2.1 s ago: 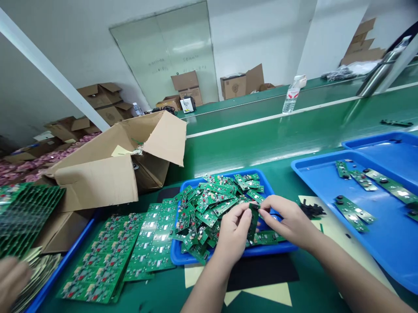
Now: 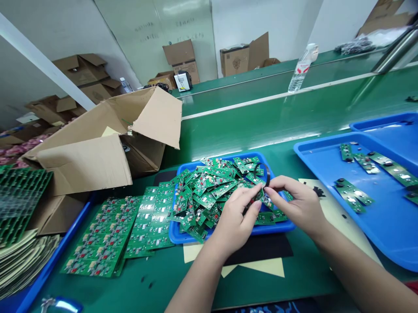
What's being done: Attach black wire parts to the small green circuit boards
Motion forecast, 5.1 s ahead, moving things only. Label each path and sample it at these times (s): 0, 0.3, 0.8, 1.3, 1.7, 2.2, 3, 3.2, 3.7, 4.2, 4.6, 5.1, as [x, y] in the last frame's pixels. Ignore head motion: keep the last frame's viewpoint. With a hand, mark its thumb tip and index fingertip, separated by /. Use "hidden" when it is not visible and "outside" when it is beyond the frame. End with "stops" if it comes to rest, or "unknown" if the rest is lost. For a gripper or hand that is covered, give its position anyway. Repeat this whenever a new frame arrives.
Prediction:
small green circuit board: [255, 198] [255, 198] [260, 194] [263, 195] [264, 197] [245, 187] [317, 182] [338, 183] stops
black flexible strip: [267, 177] [267, 176] [292, 235] [322, 235] [317, 243] [275, 158] [298, 145] [323, 158] [219, 142] [249, 139] [249, 177] [270, 200]
small green circuit board: hidden hidden hidden hidden hidden hidden hidden hidden hidden hidden [267, 222] [227, 202]
left hand: [260, 203]/[265, 184] [260, 203]/[262, 184] [251, 202]/[265, 191] [258, 204]/[263, 182] [261, 208]/[273, 185] [247, 194]/[248, 174] [271, 207]/[270, 193] [283, 221]/[284, 210] [279, 221]/[286, 217] unknown
right hand: [269, 190]/[269, 194] [269, 193]/[267, 198] [270, 189]/[269, 209] [267, 200]/[272, 212] [263, 200]/[273, 210] [276, 180]/[279, 158] [311, 168]/[313, 142] [333, 170]/[334, 148] [227, 178]/[233, 141] [251, 179]/[260, 138] [280, 216]/[264, 180] [286, 184]/[279, 183]

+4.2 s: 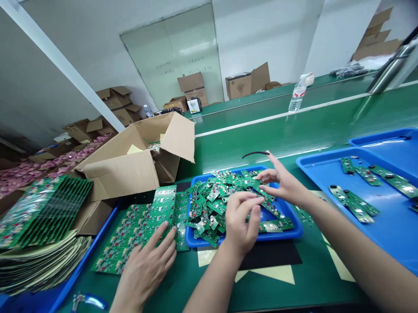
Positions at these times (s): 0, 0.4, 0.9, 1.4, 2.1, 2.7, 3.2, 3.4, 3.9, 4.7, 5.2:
black flexible strip: [255, 153] [256, 183] [275, 204] [274, 237] [273, 217] [278, 209] [269, 207] [275, 208] [270, 206] stops
small green circuit board: hidden [271, 218] [239, 202] [259, 210] [254, 203] [265, 211] [260, 208] stops
right hand: [258, 187]/[264, 152] [284, 217]/[268, 185] [287, 190]/[282, 189] [278, 203]/[266, 202] [272, 198]/[266, 190] [277, 198]/[275, 201] [271, 207]/[269, 211] stops

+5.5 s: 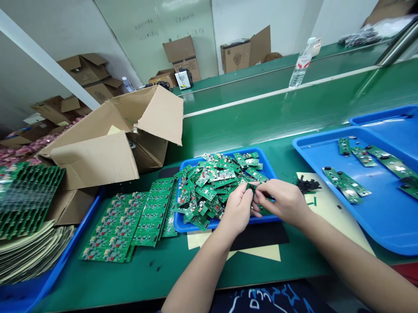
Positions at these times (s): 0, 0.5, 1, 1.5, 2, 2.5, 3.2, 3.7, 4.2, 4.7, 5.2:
black flexible strip: [260, 191] [259, 190] [258, 194] [262, 185] [265, 189] [267, 173] [294, 180] [298, 213] [275, 203] [267, 201] [271, 206]
small green circuit board: [251, 193] [252, 192] [249, 193] [256, 194] [262, 197] [258, 189] [259, 184] [262, 188] [263, 194] [260, 190] [257, 187]
left hand: [253, 190]/[262, 186] [254, 187]/[255, 198] [249, 184]/[251, 198] [256, 188]/[261, 199] [265, 197]/[263, 217] [262, 195]/[264, 178] [258, 194]/[258, 176] [257, 193]/[258, 176] [272, 203]/[266, 181] [261, 190]/[261, 177] [260, 190]/[256, 175]
right hand: [258, 193]/[260, 198] [260, 190]/[258, 188] [260, 189]/[255, 176] [269, 179]/[261, 178] [275, 178]/[280, 156] [272, 186]/[270, 185] [275, 191]/[267, 185] [270, 195]/[274, 203] [267, 193]/[271, 200] [266, 185]/[266, 186] [261, 191]/[264, 196]

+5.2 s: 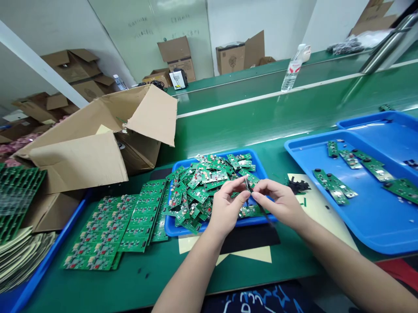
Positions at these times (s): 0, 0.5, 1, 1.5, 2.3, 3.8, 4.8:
black flexible strip: [263, 209] [259, 197] [257, 190] [258, 189] [263, 181] [256, 189] [275, 153]
small green circuit board: [249, 190] [254, 193] [251, 194] [252, 198] [255, 193] [253, 191] hidden
left hand: [251, 193]/[248, 177] [257, 197]/[257, 182] [252, 193]/[253, 180] [258, 197]/[260, 187] [258, 200]/[259, 186] [254, 198]/[261, 183] [259, 201]/[258, 186]
right hand: [252, 194]/[256, 199] [257, 189]/[260, 192] [260, 185]/[258, 186] [263, 184]/[258, 184] [262, 191]/[261, 196] [251, 196]/[262, 202] [283, 174]/[283, 151]

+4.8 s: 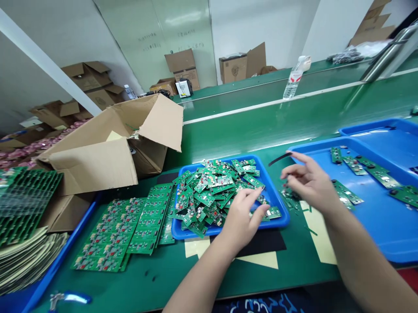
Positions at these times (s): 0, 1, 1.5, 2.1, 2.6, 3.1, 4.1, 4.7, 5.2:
black flexible strip: [280, 158] [255, 166] [253, 170] [261, 168] [263, 177] [260, 194] [256, 187] [255, 195] [254, 195]
small green circuit board: hidden [255, 194] [238, 189] [253, 192] [245, 195] [246, 198] [244, 196] [246, 203] [250, 205]
left hand: [265, 205]/[264, 190] [249, 200]/[251, 189] [246, 189]/[248, 181] [253, 196]/[256, 188] [255, 198]/[257, 198] [245, 190]/[253, 190] [250, 189]/[258, 194] [250, 193]/[259, 189] [254, 198]/[262, 191]
right hand: [287, 179]/[287, 156] [258, 190]/[260, 166] [256, 194]/[260, 170] [262, 192]/[265, 166] [273, 191]/[269, 175] [264, 195]/[256, 194] [258, 194]/[261, 204] [262, 199]/[261, 208] [258, 200]/[260, 209]

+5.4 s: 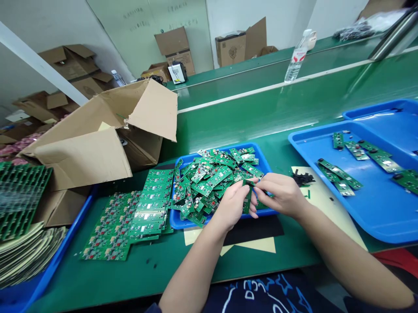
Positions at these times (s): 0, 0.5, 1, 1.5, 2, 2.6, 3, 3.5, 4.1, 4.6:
black flexible strip: [252, 183] [251, 181] [254, 179] [262, 185] [257, 174] [259, 174] [263, 180] [253, 184] [261, 192] [253, 181]
small green circuit board: [248, 194] [247, 189] [249, 192] [258, 194] [254, 187] [252, 184] [255, 180] [249, 179] [255, 186] [250, 178]
left hand: [252, 186]/[260, 180] [251, 183]/[254, 193] [252, 181]/[256, 201] [258, 186]/[267, 201] [257, 188]/[261, 178] [256, 188]/[258, 179] [253, 187]/[252, 171] [247, 187]/[248, 169] [259, 192]/[257, 179] [252, 186]/[252, 175]
right hand: [256, 189]/[258, 198] [257, 181]/[254, 179] [262, 179]/[256, 179] [270, 175]/[270, 157] [263, 181]/[262, 180] [262, 183]/[262, 187] [272, 172]/[262, 182] [258, 190]/[260, 197] [259, 187]/[263, 197] [260, 176]/[254, 186]

